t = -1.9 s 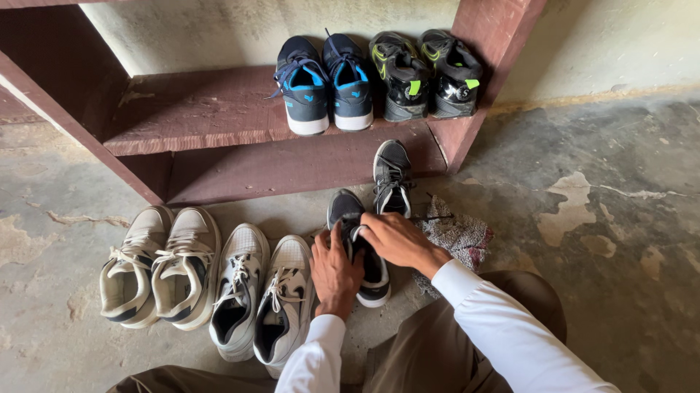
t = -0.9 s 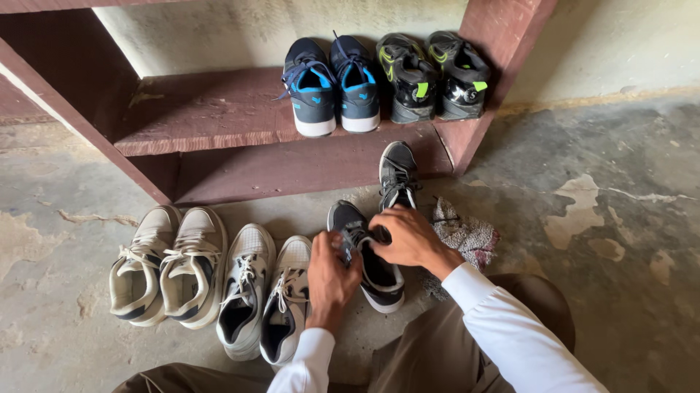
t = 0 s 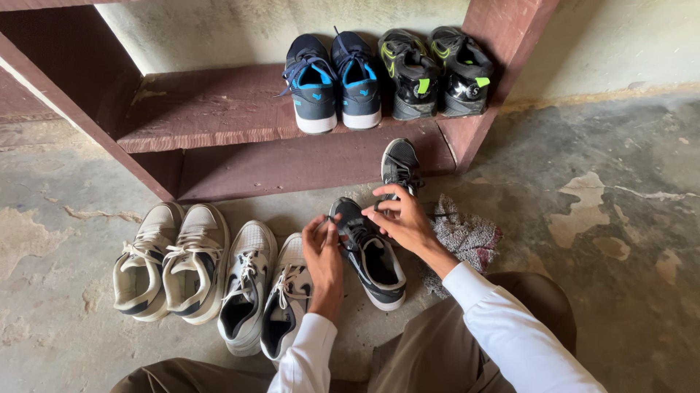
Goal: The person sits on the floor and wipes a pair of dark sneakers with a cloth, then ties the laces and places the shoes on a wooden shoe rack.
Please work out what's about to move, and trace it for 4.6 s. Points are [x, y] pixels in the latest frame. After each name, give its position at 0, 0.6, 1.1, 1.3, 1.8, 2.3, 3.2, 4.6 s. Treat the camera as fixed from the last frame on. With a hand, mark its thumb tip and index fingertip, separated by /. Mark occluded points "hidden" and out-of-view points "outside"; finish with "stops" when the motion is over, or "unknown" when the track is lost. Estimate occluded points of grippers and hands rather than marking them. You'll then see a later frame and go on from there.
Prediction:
left hand: [332, 227]/[328, 219] [359, 231]/[360, 220] [352, 226]/[354, 216] [349, 228]/[351, 217] [340, 231]/[336, 239] [340, 247]/[339, 226] [345, 253]/[342, 249] [339, 233]/[345, 239]
right hand: [371, 216]/[376, 197] [369, 223]/[365, 213] [367, 232]/[362, 210] [370, 219]/[365, 209] [419, 190]/[412, 183] [392, 200]/[384, 189] [400, 224]/[397, 222] [389, 224]/[387, 216]

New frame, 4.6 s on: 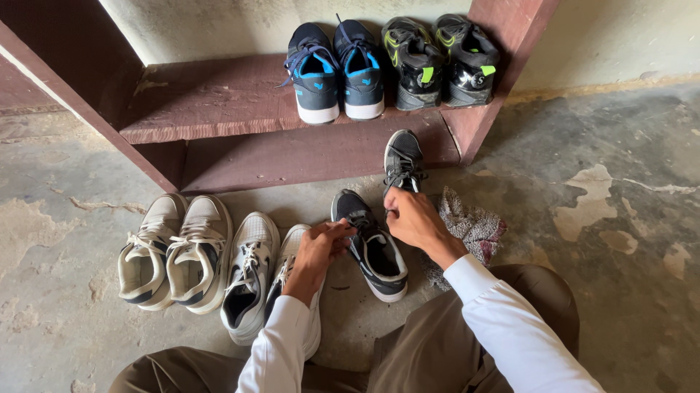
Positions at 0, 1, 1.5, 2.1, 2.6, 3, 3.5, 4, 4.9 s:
left hand: [340, 223]/[346, 228] [366, 212]/[361, 215] [368, 232]/[360, 227] [364, 229]/[358, 226] [361, 230]/[353, 232] [360, 230]/[353, 233] [358, 228]/[358, 217] [361, 228]/[365, 219] [350, 226]/[349, 215]
right hand: [390, 214]/[389, 206] [372, 218]/[365, 190] [370, 208]/[372, 192] [376, 234]/[362, 204] [373, 226]/[362, 198] [373, 226]/[358, 196] [376, 222]/[356, 195] [383, 215]/[365, 192] [369, 246]/[367, 217]

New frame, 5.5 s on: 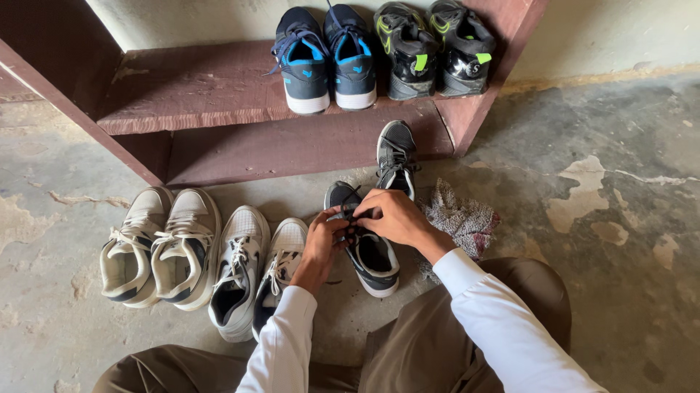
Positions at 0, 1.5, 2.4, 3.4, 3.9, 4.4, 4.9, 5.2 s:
left hand: [341, 220]/[344, 210] [341, 221]/[338, 215] [346, 228]/[346, 235] [340, 230]/[338, 231] [346, 238]/[340, 242] [345, 237]/[339, 235] [345, 246]/[334, 242] [342, 243]/[334, 244]
right hand: [360, 222]/[355, 212] [372, 214]/[374, 203] [372, 207]/[372, 209] [384, 202]/[379, 198] [388, 204]/[381, 198] [386, 199]/[382, 196] stops

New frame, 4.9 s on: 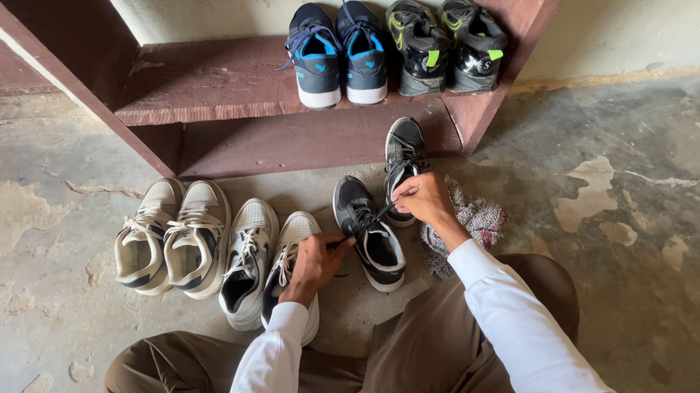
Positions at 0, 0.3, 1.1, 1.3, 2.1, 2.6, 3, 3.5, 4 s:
dark sneaker with white sole: [369, 234] [370, 234] [370, 235] [371, 235] [366, 234] [364, 237] [359, 237] [349, 229] [349, 229]
left hand: [352, 243]/[340, 239] [349, 240]/[341, 241] [343, 248]/[338, 247] [346, 245]/[338, 234] [367, 237]/[358, 227] [353, 236]/[347, 228] [353, 229]/[345, 221] [349, 232]/[343, 223] [348, 234]/[341, 224]
right hand: [397, 202]/[394, 196] [396, 201]/[393, 196] [402, 199]/[398, 194] [400, 195]/[395, 193] [386, 198]/[384, 197] [385, 238]/[379, 218] [374, 199]/[381, 196] [400, 194]/[406, 172] [410, 192]/[414, 184]

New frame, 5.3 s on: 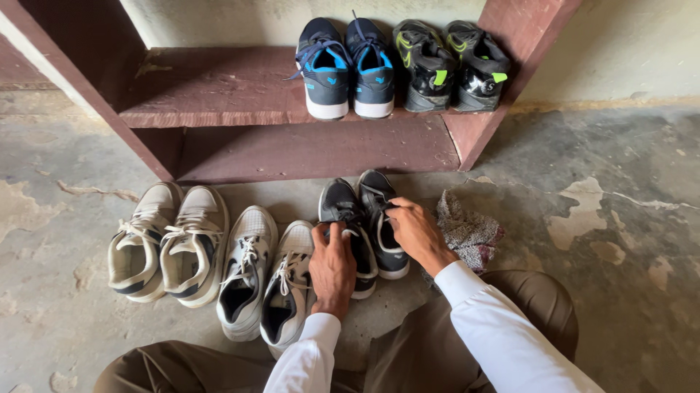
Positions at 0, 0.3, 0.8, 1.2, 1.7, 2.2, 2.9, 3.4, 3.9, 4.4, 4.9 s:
dark sneaker with white sole: [383, 223] [383, 221] [384, 220] [385, 217] [392, 234] [391, 234] [396, 230] stops
grey speckled cloth: [467, 231] [467, 231] [457, 236] [437, 192] [388, 192] [387, 190] [411, 178] [422, 205] [439, 221] [429, 196] [427, 217]
left hand: [347, 236]/[341, 225] [352, 232]/[338, 218] [387, 244]/[361, 255] [379, 252]/[366, 245] [386, 250]/[369, 243] [387, 252]/[370, 242] [382, 247]/[370, 244] [381, 246]/[370, 244] [382, 248]/[369, 246] [382, 247]/[370, 245] [374, 239]/[370, 251]
right hand: [394, 221]/[391, 214] [412, 216]/[404, 206] [433, 233]/[440, 220] [432, 168]/[434, 147] [351, 220]/[350, 209] [338, 226]/[327, 219] [388, 193]/[393, 182] [432, 218]/[422, 205] [440, 202]/[450, 205] [418, 202]/[430, 168] [426, 233]/[419, 201]

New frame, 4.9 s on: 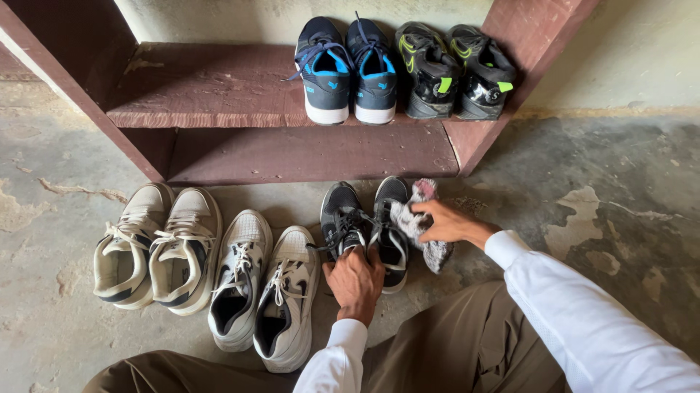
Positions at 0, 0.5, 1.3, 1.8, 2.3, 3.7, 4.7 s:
grey speckled cloth: [422, 225] [426, 199] [427, 204] [415, 226] [432, 208] [434, 237] [429, 226]
right hand: [421, 241]/[414, 208] [422, 201]/[427, 177] [430, 197]/[432, 191] [416, 235]/[398, 216] [433, 202]/[436, 192] [425, 240]/[427, 215] [424, 226]/[427, 204]

